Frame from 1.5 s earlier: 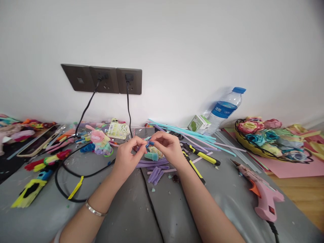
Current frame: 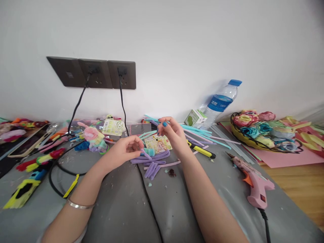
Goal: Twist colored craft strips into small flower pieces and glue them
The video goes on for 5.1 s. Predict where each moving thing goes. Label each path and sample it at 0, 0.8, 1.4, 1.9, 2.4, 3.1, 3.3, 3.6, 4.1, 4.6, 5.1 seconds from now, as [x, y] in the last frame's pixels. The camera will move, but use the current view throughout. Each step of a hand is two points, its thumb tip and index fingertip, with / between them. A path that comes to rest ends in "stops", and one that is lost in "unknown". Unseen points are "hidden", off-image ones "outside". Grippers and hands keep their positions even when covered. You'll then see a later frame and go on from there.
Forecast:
folded purple pipe cleaner: [146, 155] [148, 168] [147, 169] [147, 169] [147, 171] [139, 139] [140, 140] [140, 141] [139, 141] [140, 142] [143, 146]
purple pipe cleaner strip: [150, 159] [150, 159] [152, 159] [150, 134] [157, 131] [159, 135] [159, 136] [158, 137] [159, 137] [158, 133] [159, 133]
left hand: [142, 152]/[143, 150] [148, 161]/[152, 161] [140, 159]/[140, 161] [141, 142]/[138, 146] [148, 167]/[150, 168] [143, 143]/[145, 139] [143, 143]/[146, 139] [144, 144]/[145, 138] [143, 143]/[145, 140] [142, 142]/[145, 140] [146, 147]/[148, 145]
right hand: [164, 122]/[160, 122] [158, 126]/[157, 124] [157, 127]/[156, 125] [154, 130]/[149, 134] [158, 125]/[159, 128] [149, 136]/[153, 138] [148, 137]/[153, 139] [147, 139]/[153, 141] [148, 139]/[152, 139] [149, 138]/[149, 140] [151, 139]/[152, 143]

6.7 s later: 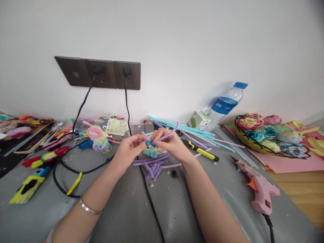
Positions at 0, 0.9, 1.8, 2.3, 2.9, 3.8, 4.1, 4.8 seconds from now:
purple pipe cleaner strip: [161, 138] [155, 144] [158, 134] [158, 134] [149, 137] [154, 141] [153, 147] [153, 137]
left hand: [151, 143]/[149, 143] [156, 159]/[154, 162] [143, 139]/[145, 141] [146, 140]/[145, 135] [143, 136]/[140, 134] [155, 147]/[152, 142] [159, 161]/[155, 155] [150, 147]/[149, 146]
right hand: [152, 143]/[156, 143] [154, 146]/[153, 144] [156, 136]/[162, 136] [155, 135]/[160, 135] [149, 139]/[151, 140] [155, 138]/[156, 138] [153, 146]/[154, 145] [153, 134]/[154, 134]

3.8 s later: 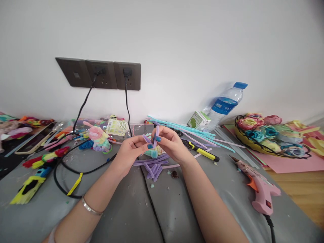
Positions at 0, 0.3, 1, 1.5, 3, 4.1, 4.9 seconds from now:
purple pipe cleaner strip: [154, 142] [153, 148] [153, 137] [151, 137] [150, 146] [147, 149] [144, 144]
left hand: [155, 147]/[152, 142] [159, 162]/[155, 155] [150, 147]/[149, 147] [144, 145]/[146, 149] [153, 147]/[147, 149] [150, 142]/[148, 147] [147, 139]/[145, 140]
right hand: [155, 138]/[156, 138] [153, 146]/[154, 145] [153, 135]/[154, 134] [151, 135]/[154, 135] [149, 138]/[150, 140] [149, 140]/[150, 142] [147, 141]/[148, 141]

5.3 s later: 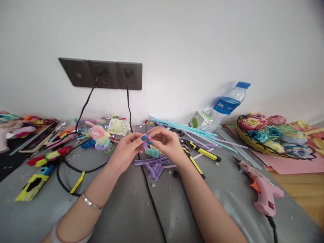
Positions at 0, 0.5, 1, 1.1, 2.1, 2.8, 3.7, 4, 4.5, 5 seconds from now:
purple pipe cleaner strip: [146, 143] [148, 147] [148, 148] [149, 148] [150, 147] [148, 141] [146, 137] [147, 137] [147, 136] [140, 132]
left hand: [147, 137]/[146, 139] [152, 141]/[149, 143] [151, 141]/[150, 142] [151, 142]/[151, 143] [152, 141]/[150, 142] [148, 136]/[145, 136] [141, 137]/[145, 138] [142, 137]/[144, 138] [143, 132]/[142, 131] [139, 130]/[137, 130]
right hand: [150, 141]/[149, 138] [152, 137]/[151, 139] [151, 138]/[150, 139] [150, 137]/[150, 139] [151, 138]/[151, 140] [149, 137]/[147, 139] [149, 136]/[148, 137] [149, 135]/[150, 137] [154, 133]/[151, 145] [150, 164]/[150, 166]

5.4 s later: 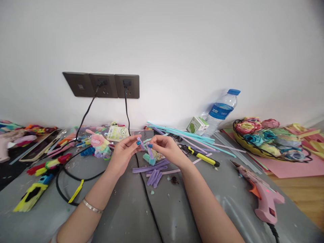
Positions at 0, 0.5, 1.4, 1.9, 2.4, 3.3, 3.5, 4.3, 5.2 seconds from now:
folded purple pipe cleaner: [150, 152] [148, 149] [155, 146] [154, 148] [147, 174] [148, 177] stops
purple pipe cleaner strip: [141, 143] [145, 145] [149, 173] [148, 169] [142, 142] [148, 144] [148, 144] [148, 144] [151, 148]
left hand: [140, 141]/[140, 137] [146, 145]/[144, 145] [152, 171]/[152, 171] [150, 167]/[151, 165] [140, 141]/[138, 140] [148, 145]/[144, 146] [148, 146]/[146, 146] [146, 148]/[147, 148] [150, 154]/[149, 153]
right hand: [148, 143]/[151, 148] [147, 142]/[149, 146] [153, 140]/[155, 140] [153, 144]/[149, 141] [148, 168]/[146, 169] [149, 146]/[150, 146] [150, 143]/[151, 144] [150, 142]/[153, 145] [149, 143]/[154, 147]

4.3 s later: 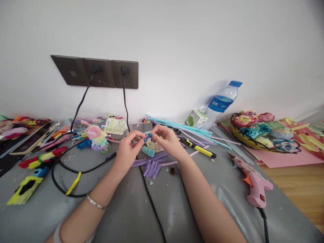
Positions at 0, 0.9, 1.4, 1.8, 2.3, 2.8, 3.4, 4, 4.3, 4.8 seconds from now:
purple pipe cleaner strip: [147, 136] [150, 140] [146, 136] [145, 134] [141, 136] [152, 132] [152, 128] [144, 157] [139, 153] [142, 151]
left hand: [145, 140]/[146, 140] [149, 146]/[148, 145] [142, 136]/[136, 130] [142, 135]/[136, 130] [136, 130]/[129, 128] [139, 134]/[133, 130] [137, 130]/[131, 129] [152, 142]/[150, 146] [151, 139]/[148, 146] [150, 137]/[150, 141]
right hand: [149, 134]/[152, 137] [149, 134]/[153, 139] [150, 133]/[152, 136] [149, 133]/[149, 135] [149, 134]/[153, 134] [165, 121]/[168, 117] [171, 119]/[173, 118] [152, 132]/[151, 131] [156, 130]/[155, 132] [152, 131]/[151, 130]

